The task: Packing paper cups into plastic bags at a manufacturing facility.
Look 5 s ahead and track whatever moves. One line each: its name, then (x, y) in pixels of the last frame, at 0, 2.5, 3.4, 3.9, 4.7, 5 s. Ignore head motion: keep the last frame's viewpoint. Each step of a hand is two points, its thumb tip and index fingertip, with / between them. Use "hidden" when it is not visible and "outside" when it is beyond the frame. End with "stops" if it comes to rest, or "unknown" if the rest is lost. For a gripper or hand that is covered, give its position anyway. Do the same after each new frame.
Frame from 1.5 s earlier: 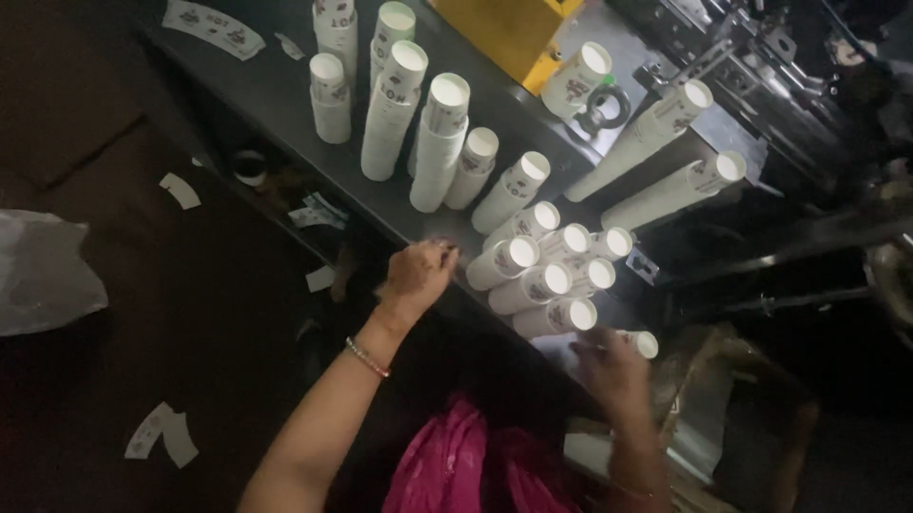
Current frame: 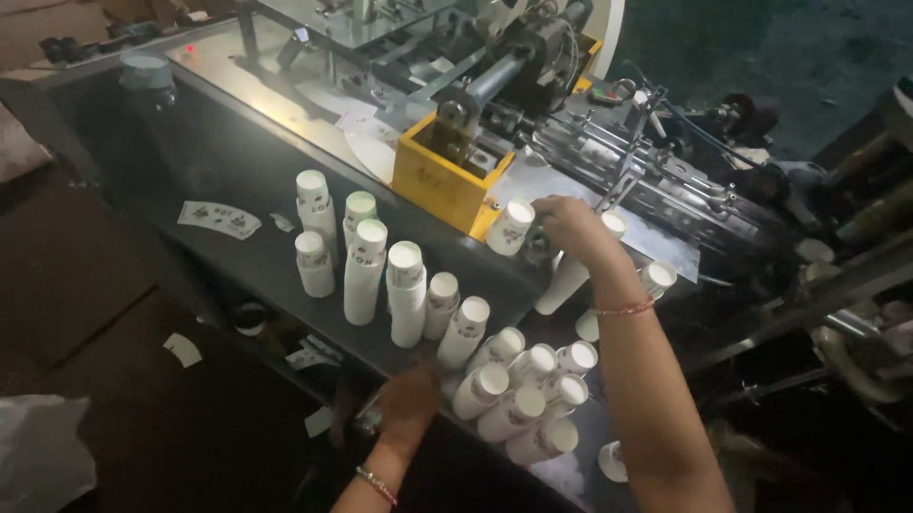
clear plastic bag: (371, 416) (408, 451) hidden hidden (350, 222) (353, 199)
left hand: (431, 373)/(428, 382) (497, 405)/(488, 390) unknown
right hand: (548, 223)/(531, 212) (606, 244)/(600, 234) (545, 189)/(551, 187) (602, 176)/(607, 181) (538, 222)/(545, 228) (576, 201)/(579, 204)

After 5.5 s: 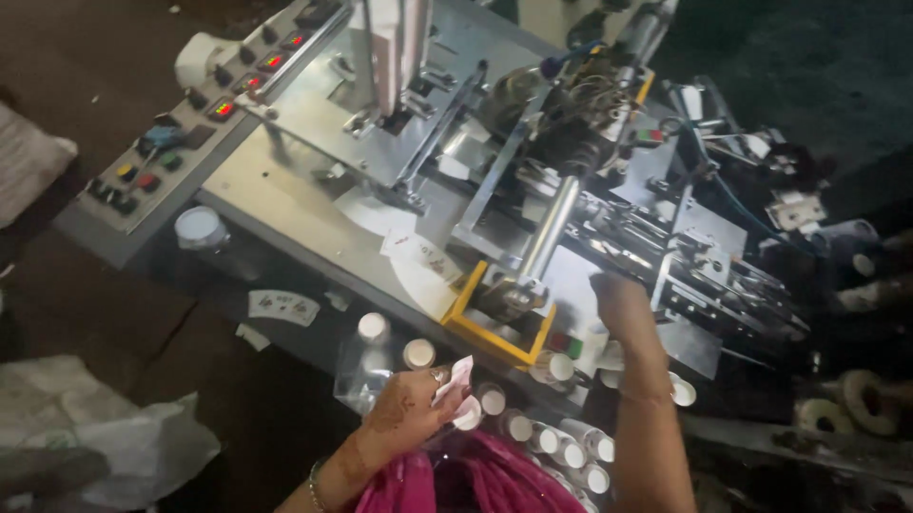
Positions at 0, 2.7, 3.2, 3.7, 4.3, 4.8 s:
crumpled paper cup blank: (455, 382) outside hidden hidden hidden hidden
clear plastic bag: (361, 378) hidden hidden hidden outside outside
left hand: (465, 390)/(461, 381) outside outside (372, 478)/(370, 466) (543, 438)/(544, 424) outside/(583, 499)

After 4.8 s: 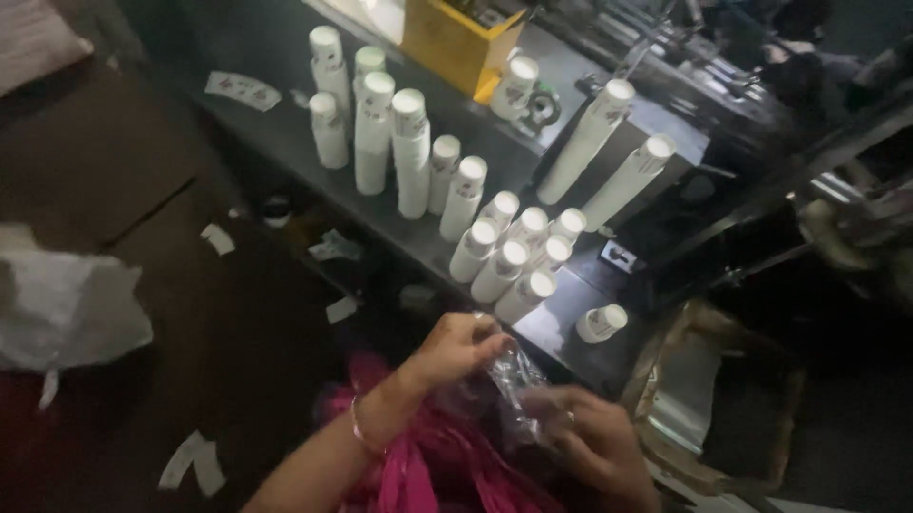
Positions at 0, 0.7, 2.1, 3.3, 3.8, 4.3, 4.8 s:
clear plastic bag: (516, 388) (584, 431) (543, 454) hidden hidden hidden hidden
clear plastic bag: hidden hidden hidden hidden (541, 400) (551, 400) (577, 446)
short stack of paper cups: (525, 296) (525, 296) (541, 457) hidden hidden hidden hidden
left hand: (509, 347)/(509, 344) (560, 382)/(550, 380) (572, 434)/(571, 410) (512, 336)/(514, 346) (503, 318)/(507, 331) (530, 362)/(538, 350) (542, 400)/(532, 390)
right hand: (560, 428)/(539, 411) (579, 382)/(584, 386) (600, 402)/(607, 391) (537, 382)/(539, 366) (544, 396)/(534, 397) (552, 378)/(542, 363) (555, 388)/(559, 390)

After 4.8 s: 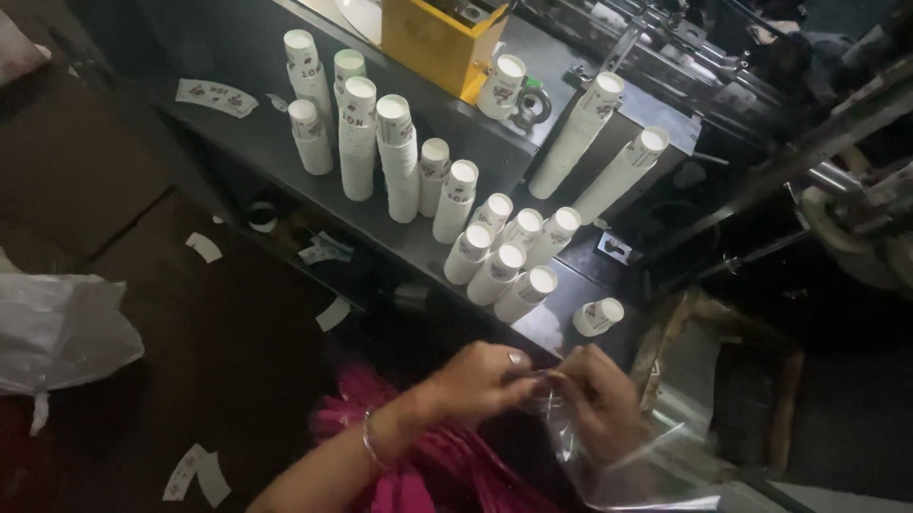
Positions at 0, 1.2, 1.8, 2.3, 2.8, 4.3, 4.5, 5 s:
clear plastic bag: (578, 435) (524, 371) hidden hidden hidden hidden hidden hidden
short stack of paper cups: (525, 294) (552, 383) hidden hidden hidden hidden hidden hidden
long stack of paper cups: hidden outside outside outside hidden (569, 268) (562, 266) (575, 263)
left hand: (539, 390)/(528, 381) (520, 311)/(528, 305) (583, 343)/(580, 342) (501, 310)/(502, 314) (489, 249)/(491, 257) (496, 305)/(506, 293) (501, 303)/(514, 285) (519, 303)/(533, 285)
right hand: (551, 376)/(556, 379) (537, 333)/(536, 325) (798, 444)/(784, 435) outside outside (558, 291)/(568, 261) (560, 291)/(569, 260) (565, 288)/(577, 264)

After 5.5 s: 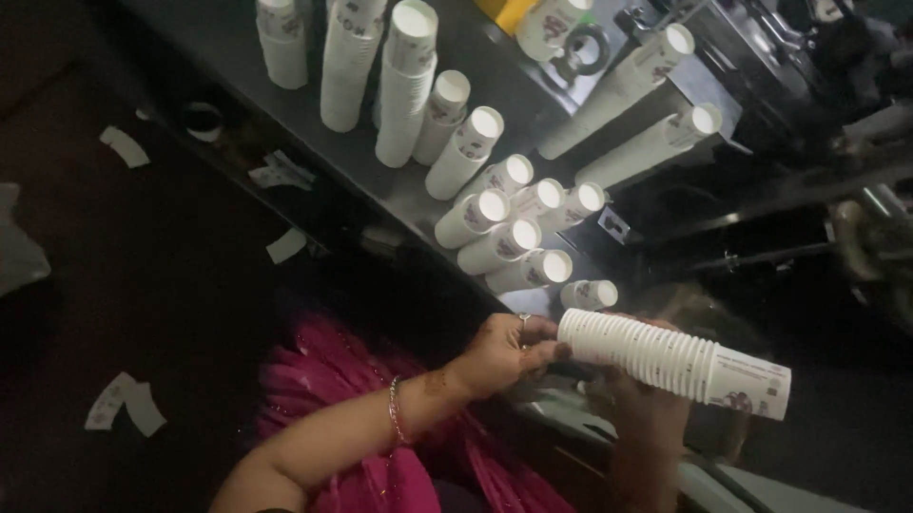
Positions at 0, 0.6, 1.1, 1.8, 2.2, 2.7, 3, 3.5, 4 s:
long stack of paper cups: (671, 362) (757, 363) (694, 341) (534, 280) (534, 278) (533, 267) (549, 260) (593, 243) (593, 243)
single printed paper cup: hidden (574, 309) (557, 325) hidden hidden hidden hidden hidden hidden
left hand: (563, 352)/(572, 345) (553, 328)/(547, 328) (533, 326)/(531, 333) (475, 299)/(466, 305) (488, 303)/(482, 301) (515, 287)/(508, 293) (509, 280)/(497, 293) (534, 284)/(526, 284) (554, 276)/(539, 277)
right hand: (600, 353)/(635, 329) (646, 327)/(672, 310) (620, 326)/(644, 300) (506, 296)/(521, 278) (521, 303)/(542, 281) (546, 278)/(564, 272) (580, 268)/(596, 264) (700, 88)/(721, 84) outside

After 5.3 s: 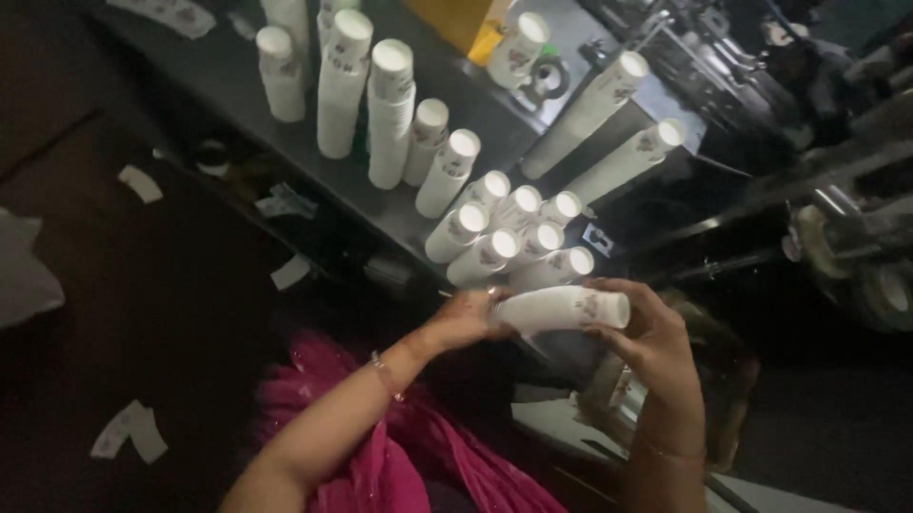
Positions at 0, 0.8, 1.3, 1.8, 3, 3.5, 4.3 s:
medium stack of paper cups: (562, 309) (530, 277) (527, 284) (519, 257) (519, 257) hidden hidden
left hand: (514, 336)/(514, 294) (483, 299)/(493, 287) (499, 306)/(515, 295) (497, 312)/(494, 304) (473, 310)/(471, 307) (519, 325)/(550, 307) (430, 383)/(433, 369)
right hand: (588, 329)/(594, 290) (540, 292)/(559, 259) (545, 299)/(568, 267) (606, 257)/(625, 237) outside (630, 177)/(633, 162) (430, 363)/(420, 348)

